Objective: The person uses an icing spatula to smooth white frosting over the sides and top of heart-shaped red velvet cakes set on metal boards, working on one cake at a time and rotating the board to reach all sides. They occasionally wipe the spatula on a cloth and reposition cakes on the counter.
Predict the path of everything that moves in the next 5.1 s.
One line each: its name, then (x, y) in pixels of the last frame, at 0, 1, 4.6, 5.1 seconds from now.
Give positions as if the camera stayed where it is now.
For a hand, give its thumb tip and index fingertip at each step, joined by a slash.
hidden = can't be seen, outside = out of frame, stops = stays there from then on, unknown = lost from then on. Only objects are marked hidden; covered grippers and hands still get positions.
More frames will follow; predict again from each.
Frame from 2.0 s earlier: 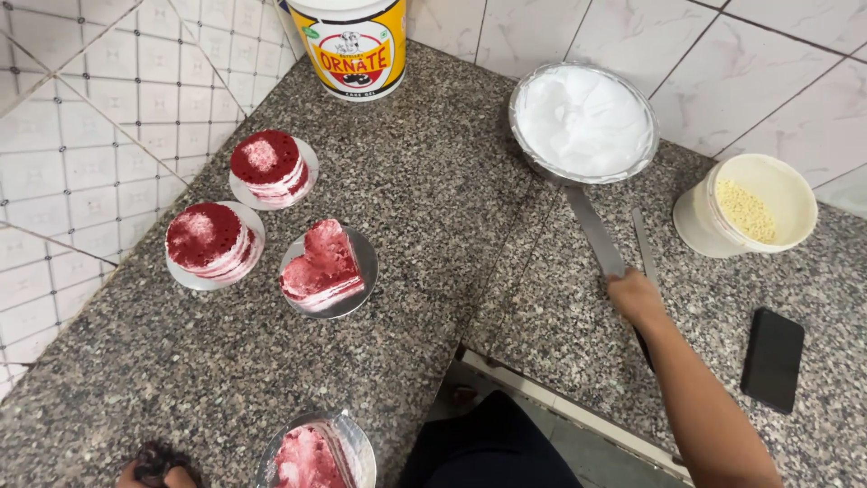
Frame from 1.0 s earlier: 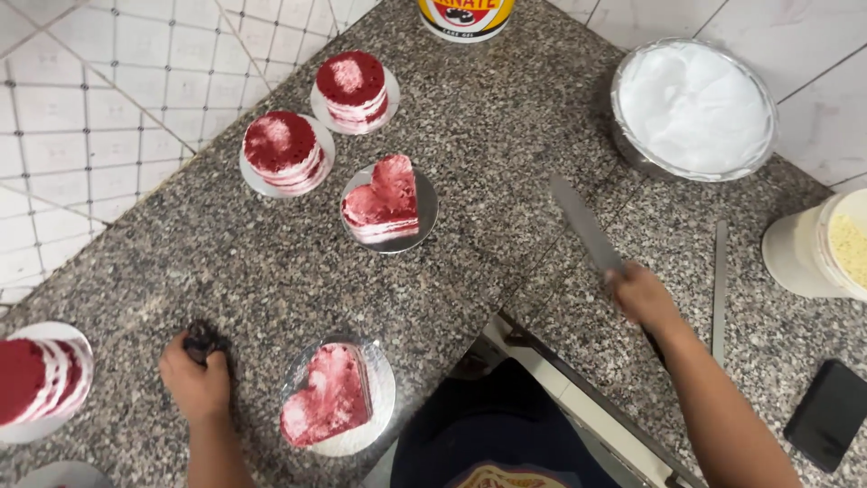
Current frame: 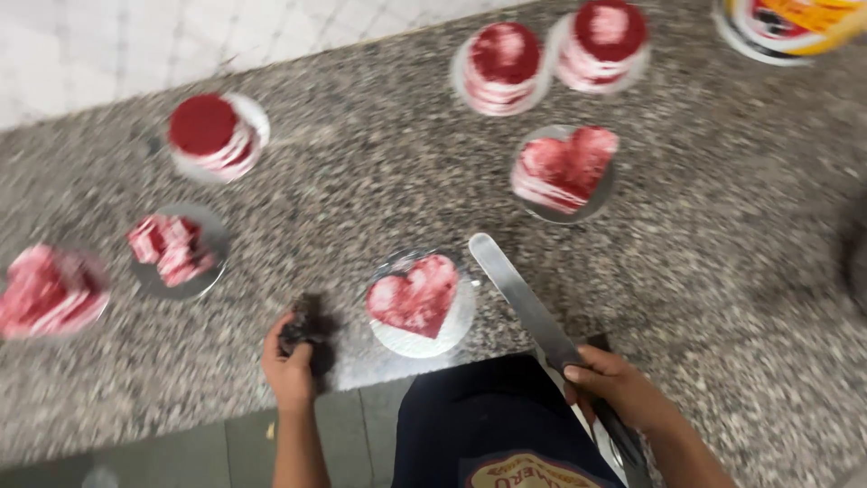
icing spatula with black handle: (547, 333) (353, 406) hidden hidden
dark wiping cloth: (303, 335) (269, 413) (339, 359) (168, 408)
left hand: (312, 347)/(299, 319) (267, 400)/(255, 399) (351, 377)/(320, 357) (178, 412)/(132, 413)
right hand: (569, 367)/(569, 378) (395, 405)/(378, 394) unknown

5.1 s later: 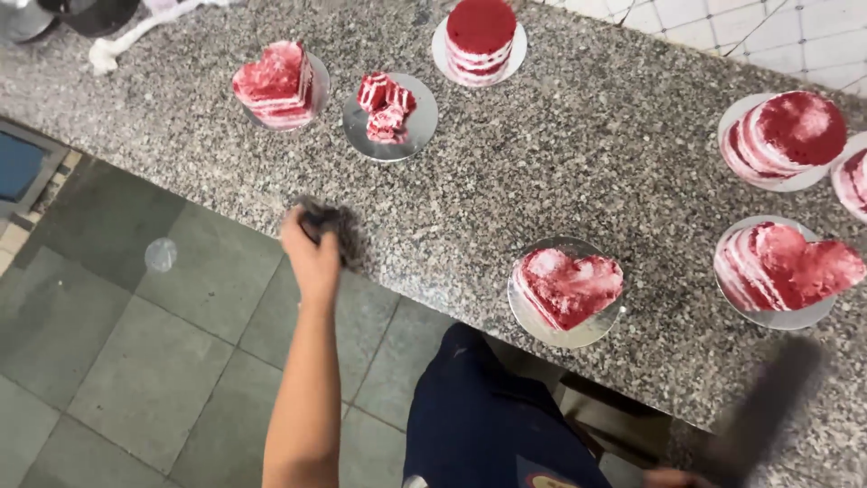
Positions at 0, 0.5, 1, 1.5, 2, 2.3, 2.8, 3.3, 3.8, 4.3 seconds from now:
icing spatula with black handle: hidden (641, 454) (607, 439) (602, 431) outside outside outside outside outside outside
dark wiping cloth: (324, 226) (306, 209) stops
heart-shaped red velvet cake on metal board: (568, 289) (568, 289) (571, 288) (566, 284) (601, 334) (727, 408) outside stops
left hand: (331, 235)/(303, 211) (392, 248)/(374, 224) (484, 316)/(487, 301) (506, 318)/(507, 313) (533, 338)/(538, 338) (654, 386)/(653, 383) (783, 377)/(791, 359) (623, 348)/(630, 306) (505, 272)/(471, 242) (526, 350)/(541, 317)

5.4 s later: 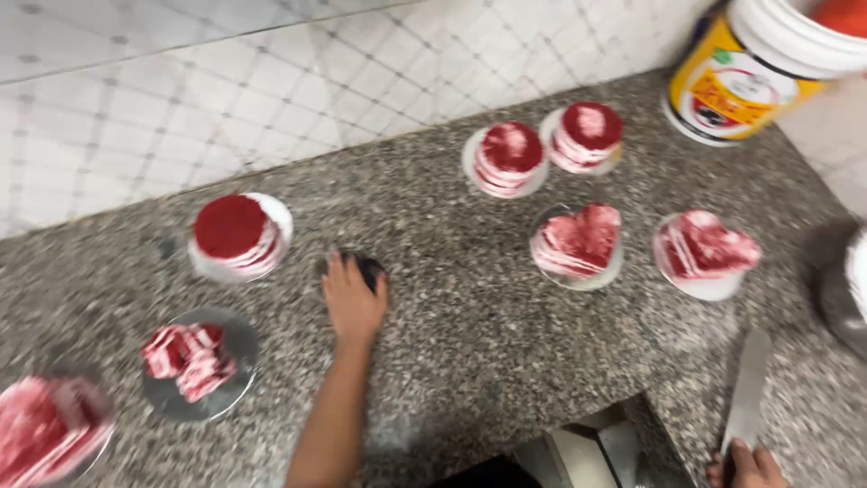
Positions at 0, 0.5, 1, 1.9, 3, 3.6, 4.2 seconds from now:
icing spatula with black handle: (742, 427) (727, 430) (723, 421) (719, 427) (719, 422) (712, 417) (721, 428)
dark wiping cloth: (363, 272) (466, 224) (443, 443) (569, 398) (410, 459) (413, 464) (618, 359)
left hand: (381, 273)/(347, 253) (476, 237)/(464, 207) (450, 466)/(452, 431) (575, 424)/(579, 377) (409, 463)/(410, 426) (412, 467)/(401, 432) (624, 374)/(610, 327)
right hand: (734, 441)/(730, 447) (727, 435)/(716, 445) (720, 429)/(709, 431) (720, 434)/(709, 434) (721, 428)/(707, 424) (715, 424)/(703, 423) (721, 435)/(708, 429)

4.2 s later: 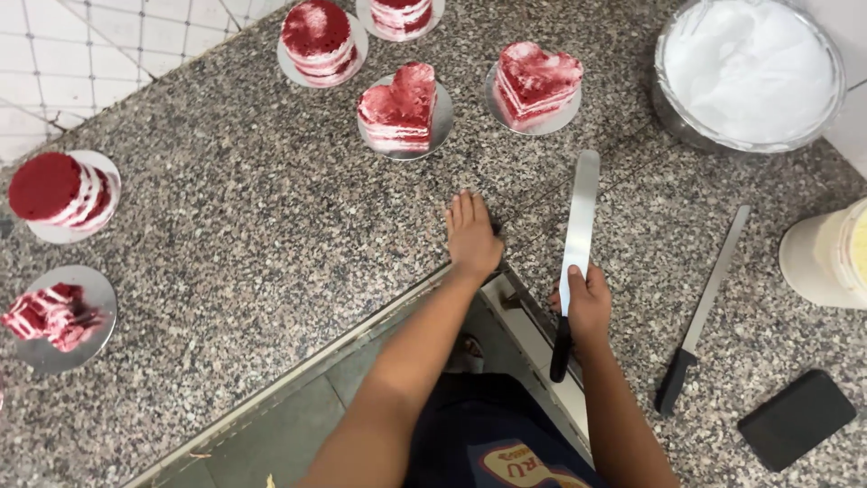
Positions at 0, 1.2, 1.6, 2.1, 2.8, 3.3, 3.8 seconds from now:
icing spatula with black handle: (576, 262) (534, 278) (430, 262) (338, 340) (401, 303) (353, 313) (224, 346)
dark wiping cloth: (485, 226) (294, 332) (370, 284) (262, 353) (174, 353) (129, 390) (26, 461)
left hand: (489, 239)/(468, 196) (297, 349)/(276, 320) (363, 293)/(365, 260) (248, 355)/(223, 341) (194, 354)/(149, 351) (116, 388)/(79, 389) (89, 416)/(57, 424)
right hand: (574, 268)/(567, 266) (532, 292)/(532, 290) (442, 289)/(436, 270) (367, 343)/(356, 325) (419, 323)/(422, 328) (373, 322)/(374, 323) (223, 342)/(228, 348)

